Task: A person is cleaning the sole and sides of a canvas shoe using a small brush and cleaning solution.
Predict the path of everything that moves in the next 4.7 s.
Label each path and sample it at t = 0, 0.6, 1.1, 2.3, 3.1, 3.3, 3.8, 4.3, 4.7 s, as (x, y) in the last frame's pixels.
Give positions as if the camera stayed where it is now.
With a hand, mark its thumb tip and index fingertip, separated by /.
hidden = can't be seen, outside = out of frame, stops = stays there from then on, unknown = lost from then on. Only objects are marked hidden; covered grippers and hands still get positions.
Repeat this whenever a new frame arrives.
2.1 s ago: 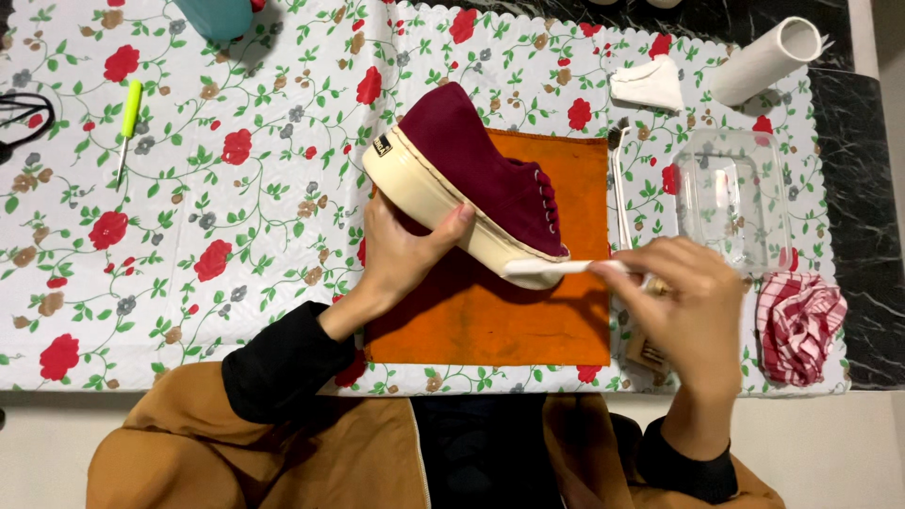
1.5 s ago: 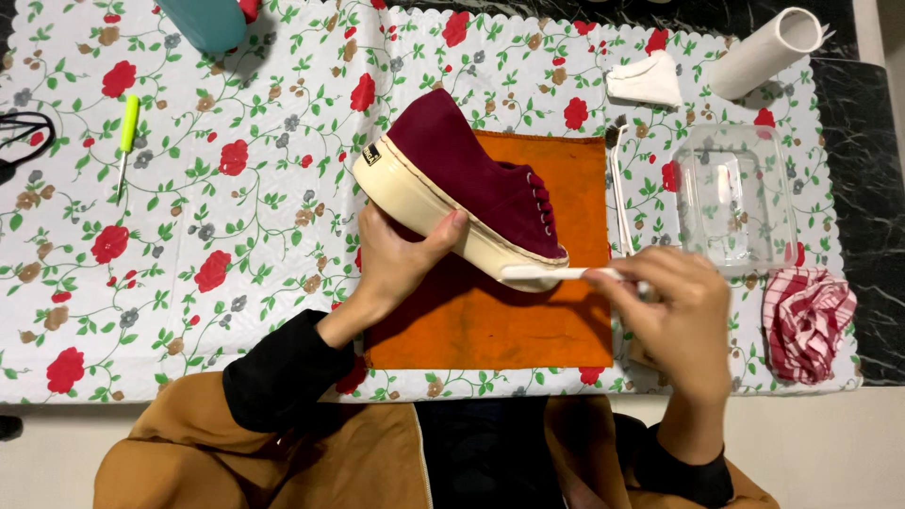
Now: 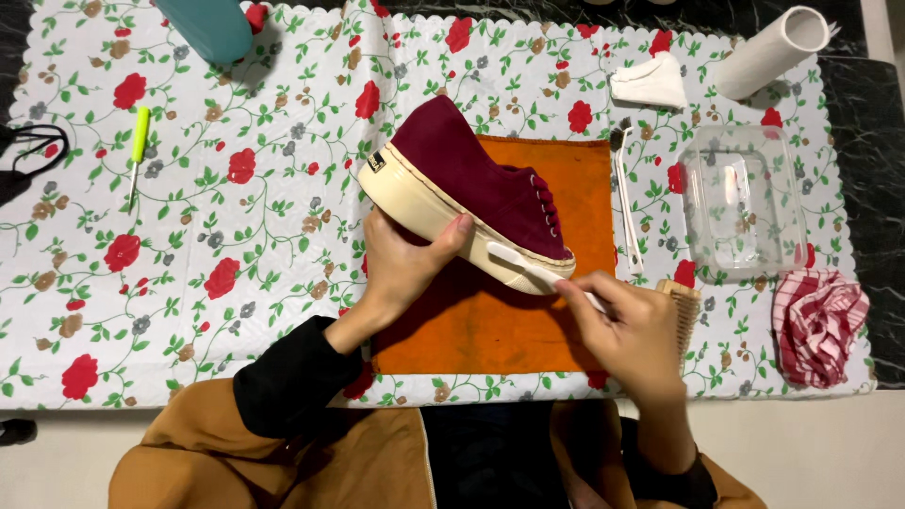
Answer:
white toothbrush: (549, 276) (526, 254) (505, 242) (471, 224) (590, 292) (574, 287) (613, 283) (638, 289) (669, 269)
left hand: (482, 223)/(431, 190) (468, 217)/(426, 191) (474, 223)/(431, 190) (479, 239)/(429, 196) (478, 236)/(427, 192) (478, 236)/(426, 193) (466, 232)/(432, 185) (467, 229)/(436, 190) (446, 207)/(430, 176)
right hand: (560, 284)/(564, 306) (543, 266)/(548, 291) (522, 252)/(527, 281) (492, 242)/(504, 281) (602, 296)/(604, 322) (590, 298)/(594, 323) (623, 289)/(608, 290) (649, 295)/(642, 300) (681, 297)/(669, 288)

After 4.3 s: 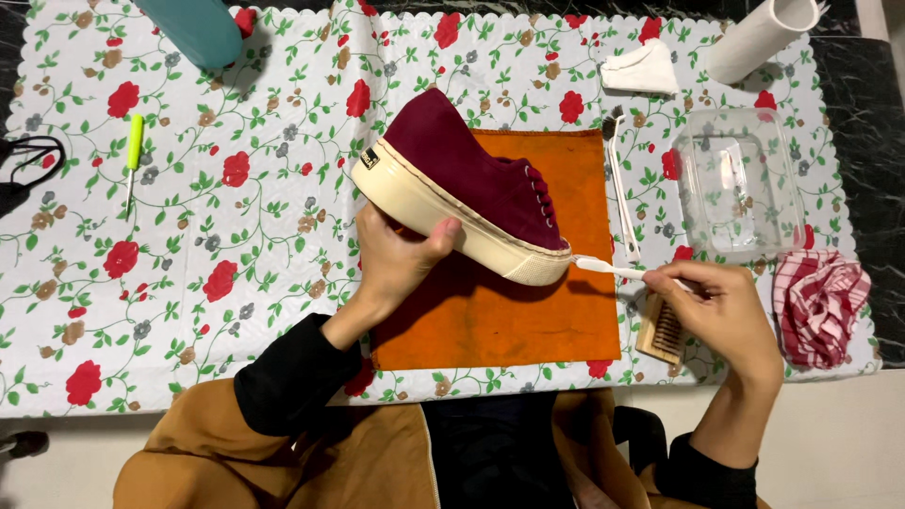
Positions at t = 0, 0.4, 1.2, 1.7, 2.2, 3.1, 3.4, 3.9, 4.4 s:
maroon canvas sneaker with cream sole: (458, 188) (454, 182) (436, 170) (446, 193) (458, 201) (470, 211) (468, 217) (471, 218) (493, 228)
white toothbrush: (636, 274) (667, 254) (824, 249) (759, 248) (525, 265) (524, 269) (527, 285) (586, 242) (566, 205)
left hand: (460, 219)/(429, 182) (439, 198)/(423, 168) (448, 207)/(405, 155) (469, 233)/(400, 176) (488, 252)/(408, 191) (477, 245)/(414, 209) (476, 245)/(421, 214) (473, 245)/(420, 217) (540, 311)/(443, 218)
right hand: (648, 280)/(641, 286) (680, 280)/(668, 273) (854, 244)/(854, 250) (782, 261)/(774, 243) (541, 269)/(531, 262) (551, 259)/(547, 258) (551, 282)/(554, 283) (589, 265)/(581, 267) (582, 234)/(557, 229)

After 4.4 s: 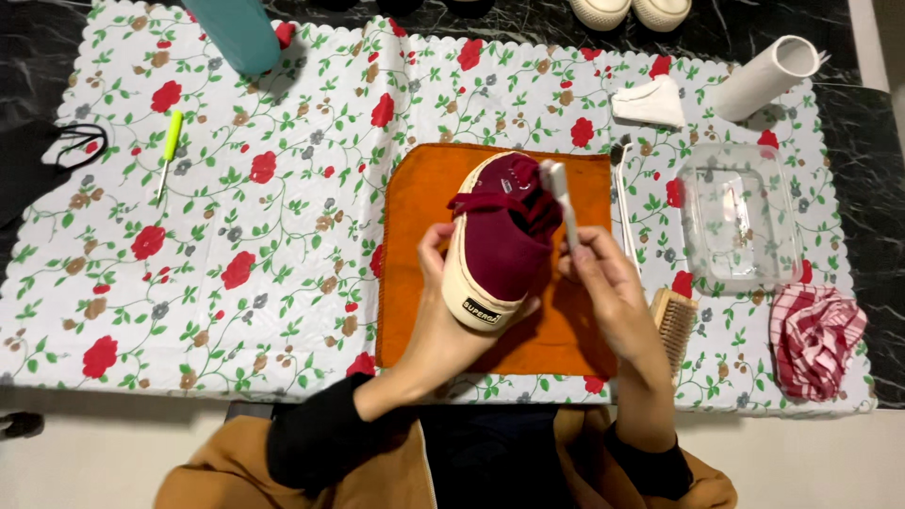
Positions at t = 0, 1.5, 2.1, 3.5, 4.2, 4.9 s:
maroon canvas sneaker with cream sole: (499, 239) (522, 251) (533, 249) (507, 233) (516, 237) (510, 220)
white toothbrush: (570, 223) (763, 263) (615, 345) (615, 331) (579, 279) (476, 275)
left hand: (539, 321)/(453, 227) (491, 296)/(548, 280) (505, 295)/(545, 277) (520, 297)/(520, 264) (541, 322)/(532, 275) (549, 327)/(531, 279)
right hand: (583, 251)/(560, 246) (784, 270)/(774, 280) (635, 340)/(638, 342) (631, 336)/(632, 332) (589, 309)/(603, 286) (502, 282)/(504, 268)

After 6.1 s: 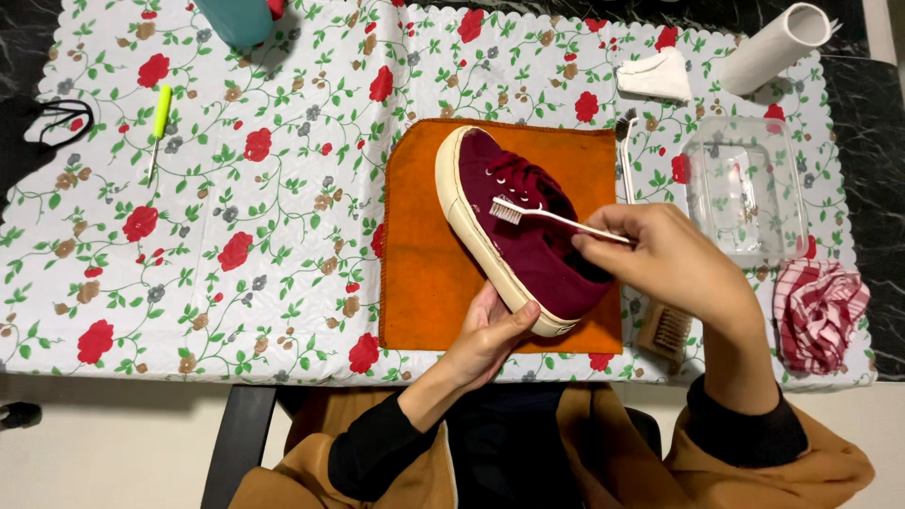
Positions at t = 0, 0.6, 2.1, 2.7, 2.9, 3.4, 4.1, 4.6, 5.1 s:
maroon canvas sneaker with cream sole: (520, 230) (521, 231) (521, 222) (539, 213) (540, 206) (556, 176) (506, 180) stops
white toothbrush: (568, 223) (564, 162) (638, 243) (668, 231) (675, 224) (704, 194) (796, 224) (807, 250) (770, 219)
left hand: (533, 307)/(531, 259) (537, 306)/(534, 261) (538, 289)/(536, 243) (465, 185)/(497, 190) (440, 173)/(491, 181) (430, 124)/(492, 135) (425, 156)/(459, 142) (418, 150)/(453, 142) (428, 153)/(461, 143)
right hand: (578, 241)/(573, 259) (552, 212)/(548, 200) (581, 329)/(594, 281) (555, 286)/(619, 257) (567, 273)/(618, 240) (618, 245)/(653, 197) (835, 239)/(759, 260) (826, 242)/(860, 253) (802, 230)/(793, 240)

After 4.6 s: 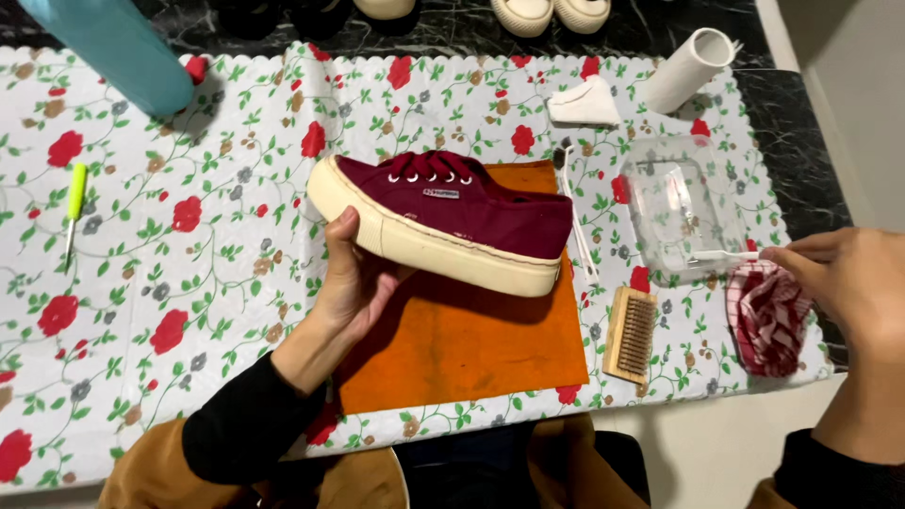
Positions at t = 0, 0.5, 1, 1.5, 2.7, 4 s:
white toothbrush: (749, 256) (706, 237) (503, 277) (502, 276) (488, 260) (502, 250)
left hand: (351, 211)/(392, 193) (360, 214)/(400, 194) (385, 213)/(383, 192) (388, 213)/(388, 193) stops
right hand: (764, 247)/(797, 254) (736, 246)/(731, 255) (520, 273)/(528, 271) (528, 266)/(538, 265) (511, 256)/(520, 255) (514, 252)/(524, 250)

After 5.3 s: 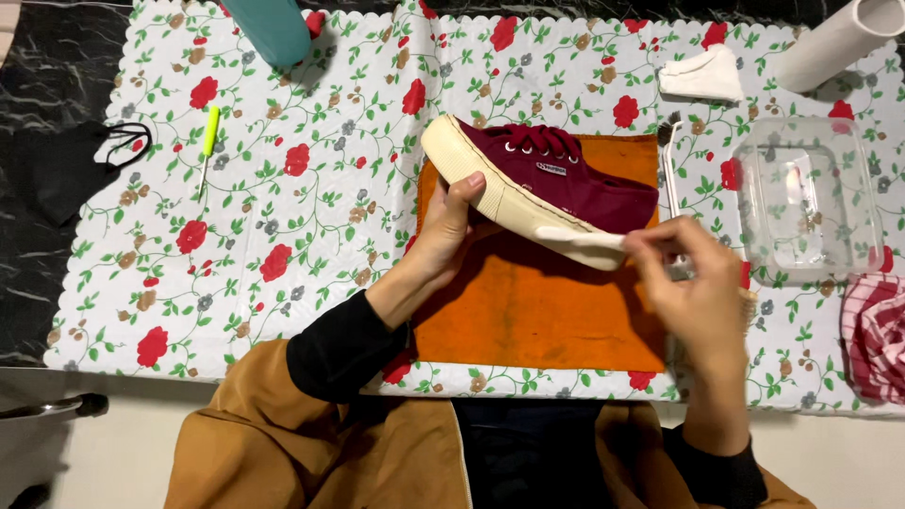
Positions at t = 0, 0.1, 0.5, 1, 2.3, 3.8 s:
white toothbrush: (608, 240) (619, 231) (611, 247) (638, 241) (646, 258) (662, 252)
right hand: (623, 248)/(625, 247) (643, 230)/(650, 239) (640, 241)/(647, 245) (662, 240)/(668, 240) (675, 260)/(680, 251) (693, 255)/(697, 247)

